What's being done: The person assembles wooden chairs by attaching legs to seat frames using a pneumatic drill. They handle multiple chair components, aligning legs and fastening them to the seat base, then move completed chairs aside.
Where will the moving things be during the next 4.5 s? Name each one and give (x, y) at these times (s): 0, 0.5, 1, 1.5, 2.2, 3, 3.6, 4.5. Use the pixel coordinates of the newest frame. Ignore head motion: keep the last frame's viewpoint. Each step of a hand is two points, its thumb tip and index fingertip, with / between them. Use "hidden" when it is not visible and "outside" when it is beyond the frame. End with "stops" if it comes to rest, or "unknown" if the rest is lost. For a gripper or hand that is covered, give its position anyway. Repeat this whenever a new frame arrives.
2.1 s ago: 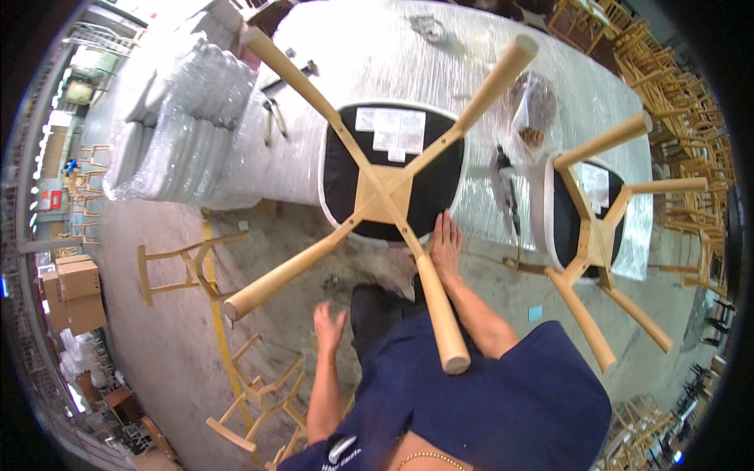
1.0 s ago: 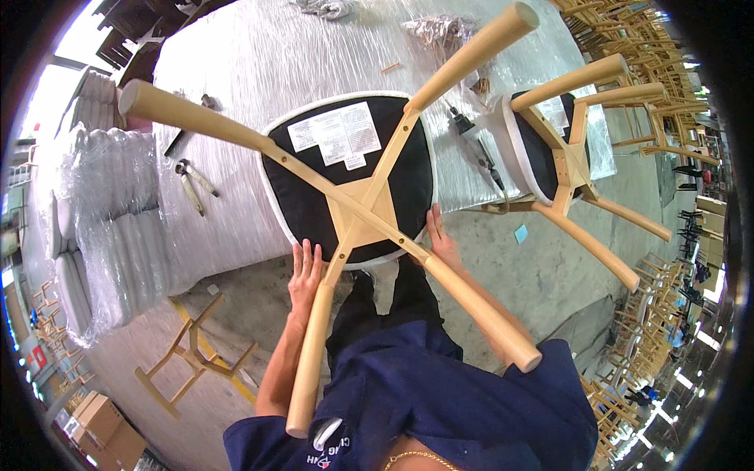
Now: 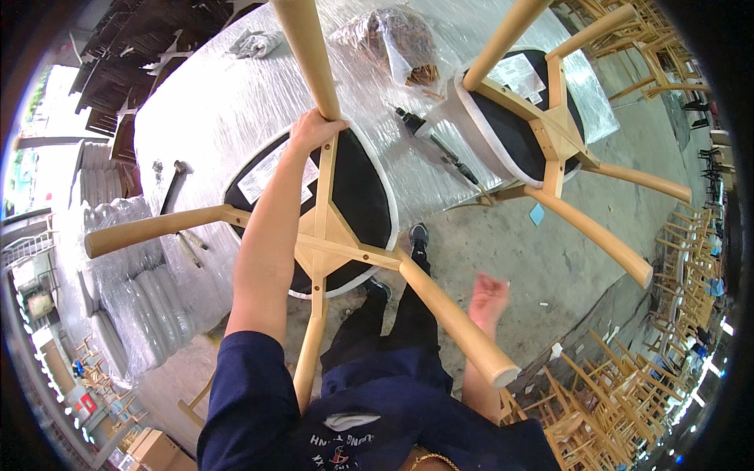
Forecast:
pneumatic drill with air hose: (434, 144) (434, 144) (434, 144) (434, 144) (434, 144) (434, 144) (444, 146) (448, 227)
left hand: (350, 121)/(319, 109) (297, 301)/(276, 273) (317, 295)/(291, 267) (315, 290)/(290, 269) (331, 272)/(332, 267) (346, 282)/(354, 280) (385, 253)/(370, 232) (459, 292)/(458, 225)
right hand: (461, 263)/(453, 256) (404, 246)/(403, 216) (394, 265)/(390, 217) (401, 243)/(384, 215) (381, 279)/(376, 243) (483, 239)/(481, 240) (461, 170)/(473, 172) (392, 238)/(390, 197)

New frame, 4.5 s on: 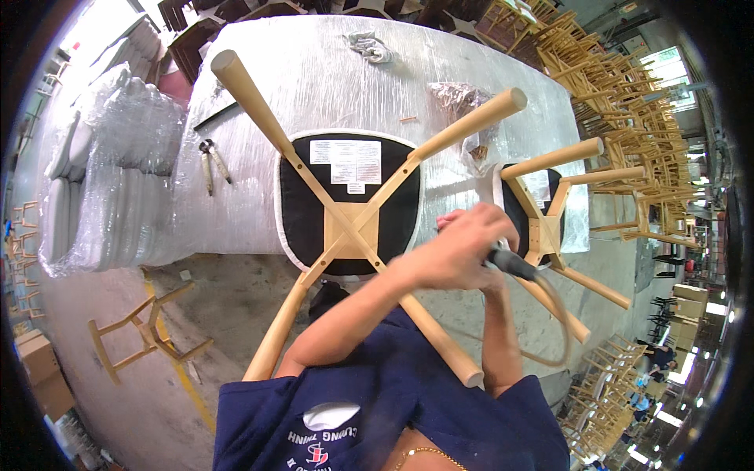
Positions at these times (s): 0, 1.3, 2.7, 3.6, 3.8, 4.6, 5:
pneumatic drill with air hose: (485, 251) (433, 169) (337, 140) (323, 148) (315, 157) (382, 233) (374, 247)
left hand: (498, 283)/(518, 241) (387, 188)/(385, 186) (331, 185)/(309, 172) (336, 185)/(312, 173) (331, 186)/(302, 170) (338, 259)/(334, 255) (336, 281)/(331, 249)
right hand: (443, 246)/(451, 218) (405, 165)/(414, 152) (296, 153)/(302, 134) (288, 164)/(295, 146) (286, 169)/(294, 151) (352, 248)/(352, 219) (344, 261)/(345, 233)

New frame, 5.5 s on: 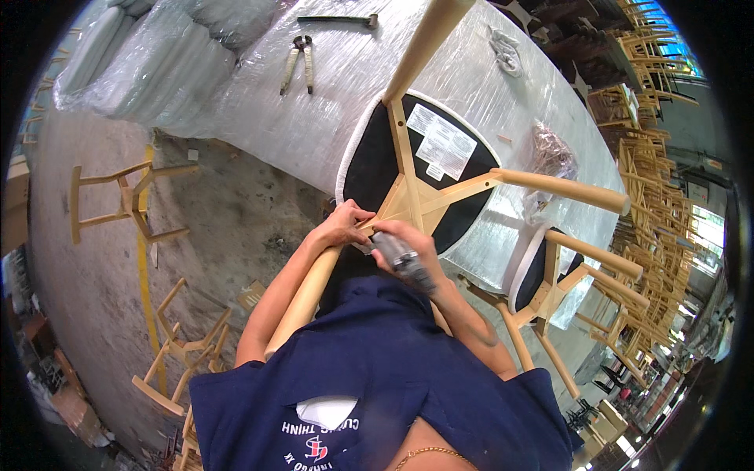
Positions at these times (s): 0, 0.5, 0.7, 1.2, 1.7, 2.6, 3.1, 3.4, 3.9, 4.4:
pneumatic drill with air hose: (398, 257) (385, 258) (388, 257) (483, 275) (429, 293) (464, 324) (558, 435) (554, 394) (556, 359) (558, 351)
left hand: (373, 246)/(382, 214) (373, 242)/(379, 211) (373, 242)/(382, 212) (373, 243)/(379, 213) (372, 244)/(376, 213) (357, 215)/(354, 206) (458, 305)/(456, 295) (514, 275)/(516, 267) (543, 238)/(554, 231) (539, 238)/(551, 236)
right hand: (381, 251)/(382, 228) (370, 252)/(371, 233) (375, 248)/(373, 230) (458, 265)/(476, 247) (422, 282)/(428, 264) (456, 321)/(471, 297) (558, 419)/(572, 421) (558, 379)/(564, 378) (561, 345)/(563, 349) (560, 336)/(562, 338)

